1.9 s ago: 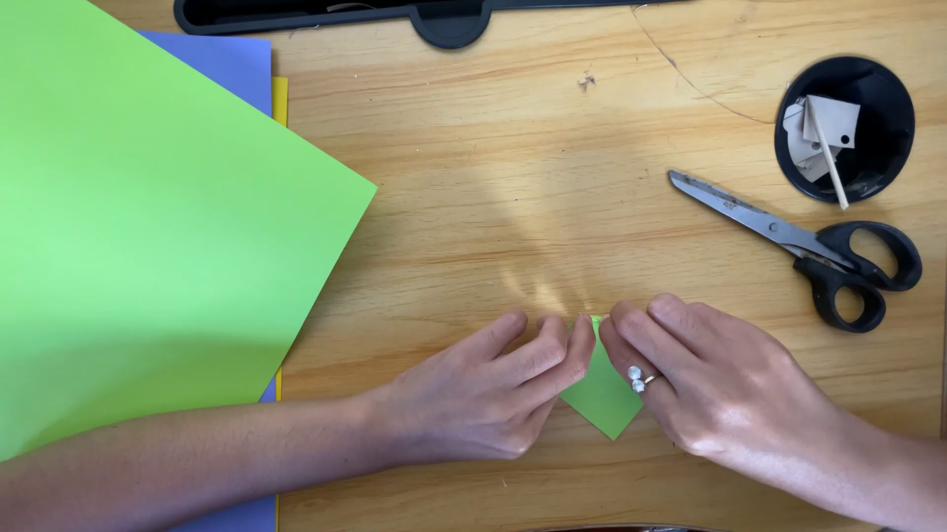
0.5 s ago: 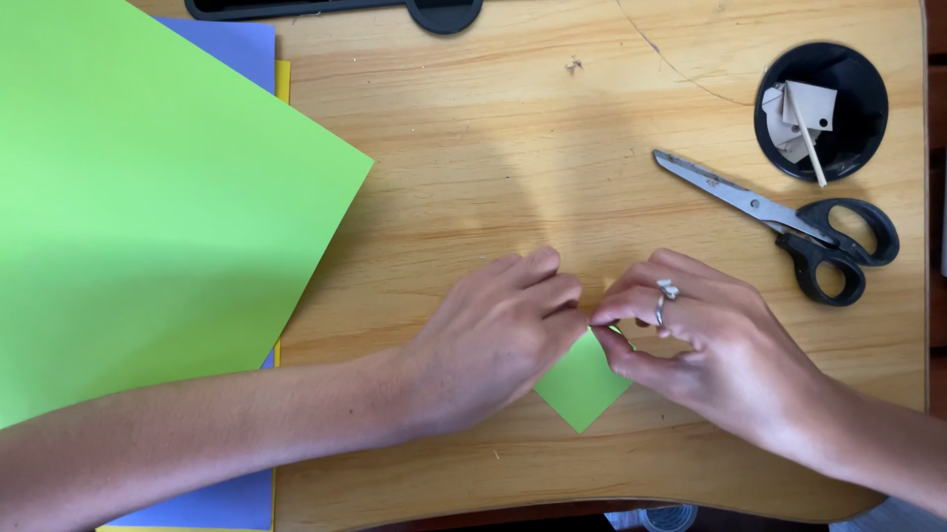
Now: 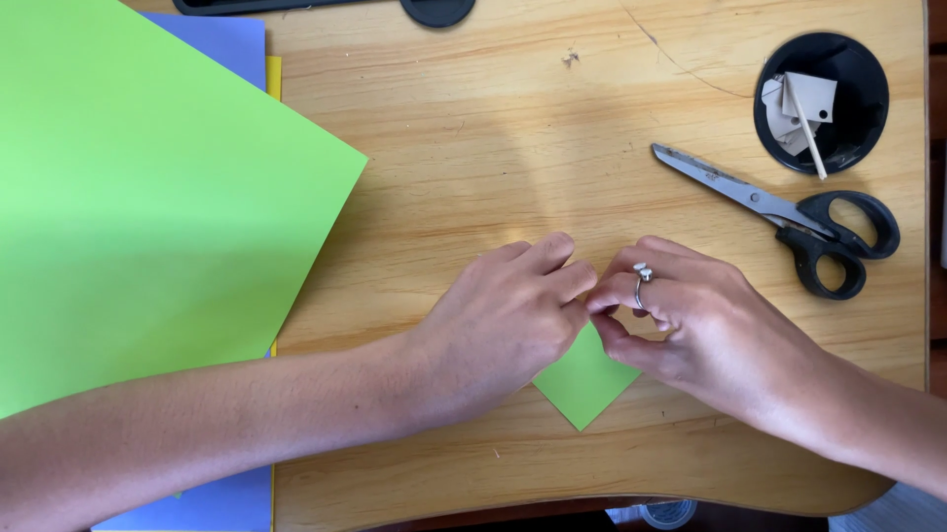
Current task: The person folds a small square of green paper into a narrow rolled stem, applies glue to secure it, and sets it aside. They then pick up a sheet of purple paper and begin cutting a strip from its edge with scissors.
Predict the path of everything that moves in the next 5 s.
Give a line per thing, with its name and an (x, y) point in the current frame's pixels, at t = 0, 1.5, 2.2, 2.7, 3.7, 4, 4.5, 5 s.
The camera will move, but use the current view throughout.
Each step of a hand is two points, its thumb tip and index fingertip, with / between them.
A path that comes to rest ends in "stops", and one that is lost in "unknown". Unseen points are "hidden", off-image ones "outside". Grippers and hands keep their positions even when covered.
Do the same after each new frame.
small green paper square: (586, 371) (579, 370) (588, 364) (586, 362) (587, 363) (595, 349) (602, 347) (594, 350)
left hand: (558, 314)/(570, 319) (576, 313)/(550, 330) (526, 327)/(493, 334) (574, 329)/(538, 329) (579, 306)/(581, 305) (582, 311)/(570, 319) (602, 318)/(590, 331) (617, 315)/(602, 346)
right hand: (589, 324)/(586, 312) (586, 333)/(598, 323) (667, 361)/(646, 344) (603, 316)/(608, 310) (597, 325)/(593, 315) (599, 329)/(616, 316) (616, 324)/(621, 312) (621, 332)/(620, 311)

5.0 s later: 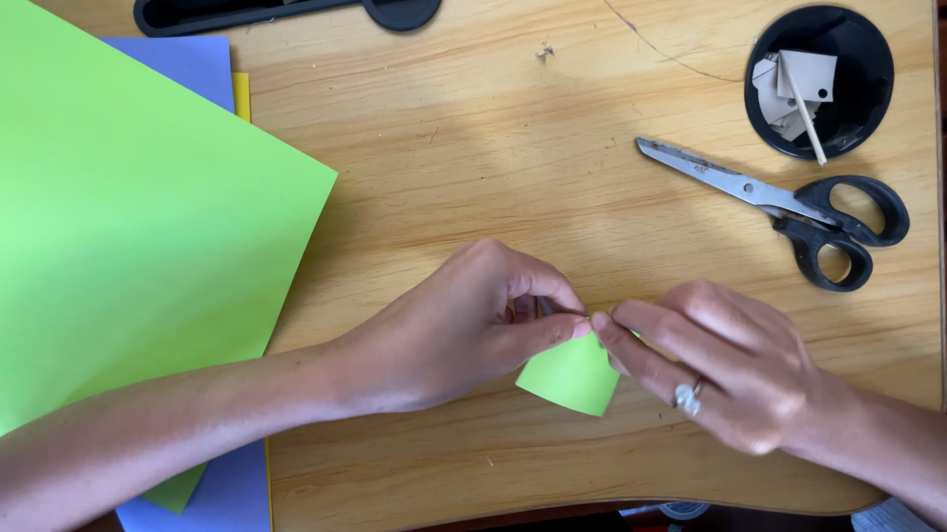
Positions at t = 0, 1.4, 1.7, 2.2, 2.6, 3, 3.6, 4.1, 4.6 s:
small green paper square: (579, 364) (584, 350) (576, 347) (578, 342) (599, 338) (596, 340) (582, 343) (574, 343) (584, 338)
left hand: (599, 327)/(587, 358) (595, 310)/(564, 354) (584, 309)/(586, 340) (575, 314)/(564, 343) (585, 343)/(583, 321) (589, 317)/(568, 340) (584, 320)/(560, 341) (581, 316)/(515, 347) (578, 320)/(555, 331)
right hand: (608, 342)/(605, 321) (605, 326)/(609, 308) (597, 332)/(610, 317) (593, 332)/(590, 300) (621, 317)/(608, 301) (615, 327)/(606, 302) (614, 326)/(611, 306) (622, 335)/(609, 312) (614, 334)/(602, 312)

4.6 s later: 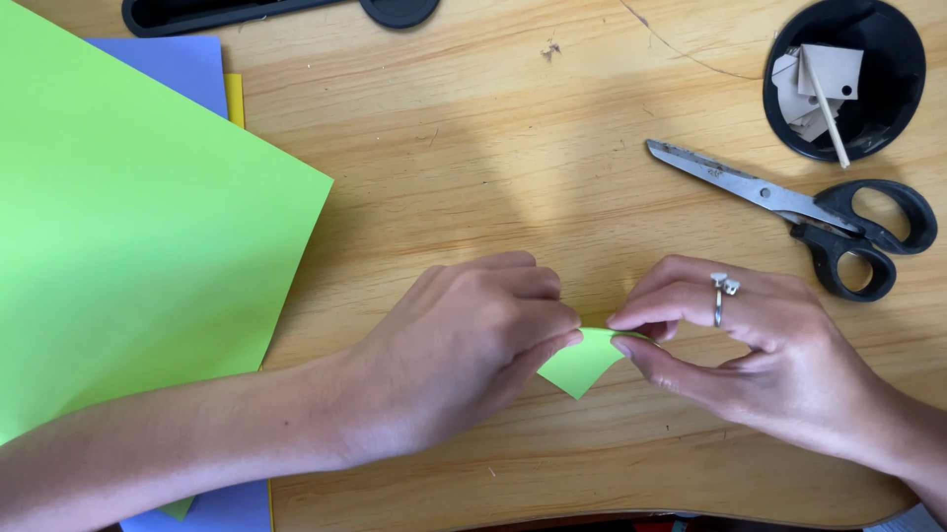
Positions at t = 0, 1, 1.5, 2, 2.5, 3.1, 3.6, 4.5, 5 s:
small green paper square: (586, 355) (581, 365) (578, 374) (586, 367) (587, 363) (580, 371) (580, 383) (594, 367) (580, 383)
left hand: (580, 337)/(557, 346) (574, 341)/(559, 363) (590, 342)/(550, 385) (580, 352)/(567, 369) (569, 342)/(555, 362) (597, 328)/(485, 344) (588, 362)/(556, 385) (589, 344)/(570, 365) (589, 345)/(532, 391)
right hand: (618, 350)/(606, 329) (623, 354)/(606, 332) (634, 358)/(623, 333) (609, 363)/(598, 334) (632, 361)/(614, 297) (626, 360)/(613, 333) (615, 363)/(614, 339) (621, 358)/(618, 335) (620, 361)/(605, 338)

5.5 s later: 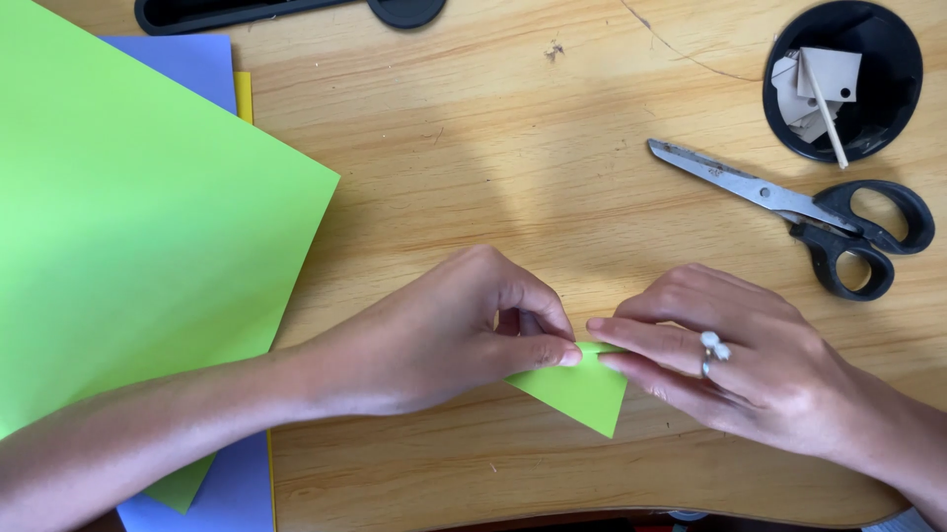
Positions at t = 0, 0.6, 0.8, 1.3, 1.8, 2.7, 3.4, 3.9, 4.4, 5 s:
small green paper square: (583, 383) (596, 355) (606, 353) (604, 354) (604, 349) (590, 352) (592, 368) (584, 381) (588, 371) (580, 401)
left hand: (585, 356)/(575, 384) (590, 380)/(549, 364) (578, 340)/(545, 357) (583, 339)/(564, 354) (585, 353)/(581, 349) (572, 352)/(545, 363) (591, 361)/(573, 387) (583, 378)/(580, 391) (592, 371)/(560, 381) (594, 381)/(575, 414)
right hand: (607, 367)/(591, 324) (630, 357)/(615, 340) (648, 356)/(637, 326) (638, 359)/(630, 332) (635, 355)/(623, 328) (621, 360)/(609, 331) (632, 355)/(606, 341) (609, 381)/(595, 343) (606, 374)/(602, 359) (679, 416)/(625, 374)

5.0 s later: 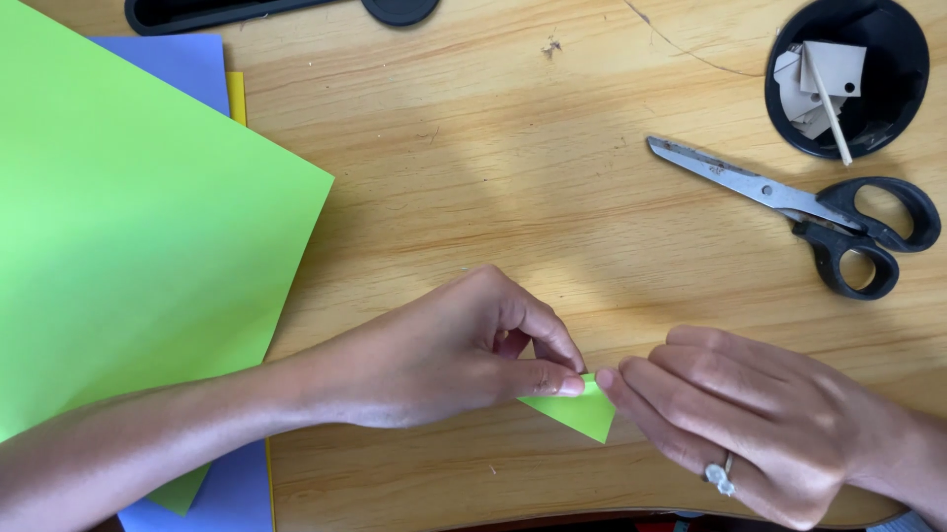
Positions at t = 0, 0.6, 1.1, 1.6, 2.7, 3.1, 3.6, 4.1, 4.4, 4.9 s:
small green paper square: (582, 405) (585, 387) (584, 385) (589, 354) (598, 360) (598, 339) (598, 342) (596, 365) (591, 370) (585, 377)
left hand: (595, 385)/(577, 419) (582, 375)/(585, 396) (573, 366)/(574, 390) (539, 353)/(510, 385) (586, 350)/(558, 370) (540, 333)/(522, 356) (544, 334)/(513, 369) (578, 349)/(557, 365) (576, 362)/(543, 387) (546, 373)/(524, 398)
right hand: (682, 421)/(627, 377) (637, 365)/(607, 351) (629, 372)/(599, 345) (636, 348)/(616, 328) (631, 360)/(612, 329) (645, 346)/(628, 316) (648, 343)/(630, 319) (621, 374)/(612, 353) (621, 372)/(606, 350) (607, 379)/(599, 358)

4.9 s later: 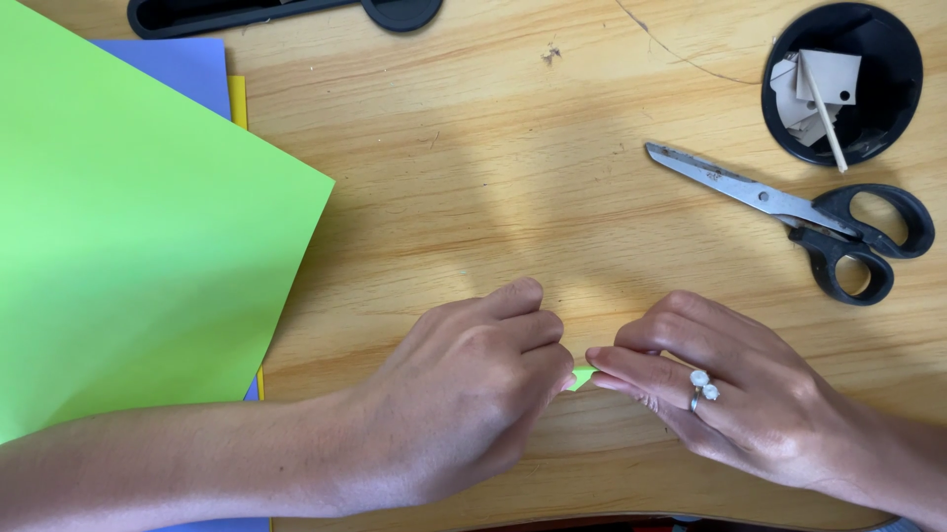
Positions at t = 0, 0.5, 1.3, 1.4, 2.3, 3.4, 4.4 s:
small green paper square: (582, 375) (590, 369) (593, 375) (592, 374) (589, 398) (581, 380) (580, 398)
left hand: (543, 372)/(520, 396) (577, 357)/(549, 370) (578, 361)/(545, 392) (585, 371)/(553, 384) (591, 387)/(552, 402) (571, 366)/(554, 395) (576, 392)/(566, 404)
right hand: (603, 378)/(595, 356) (630, 362)/(610, 347) (640, 379)/(615, 361) (619, 380)/(609, 364) (666, 397)/(613, 371) (615, 376)/(598, 350) (640, 390)/(606, 351)

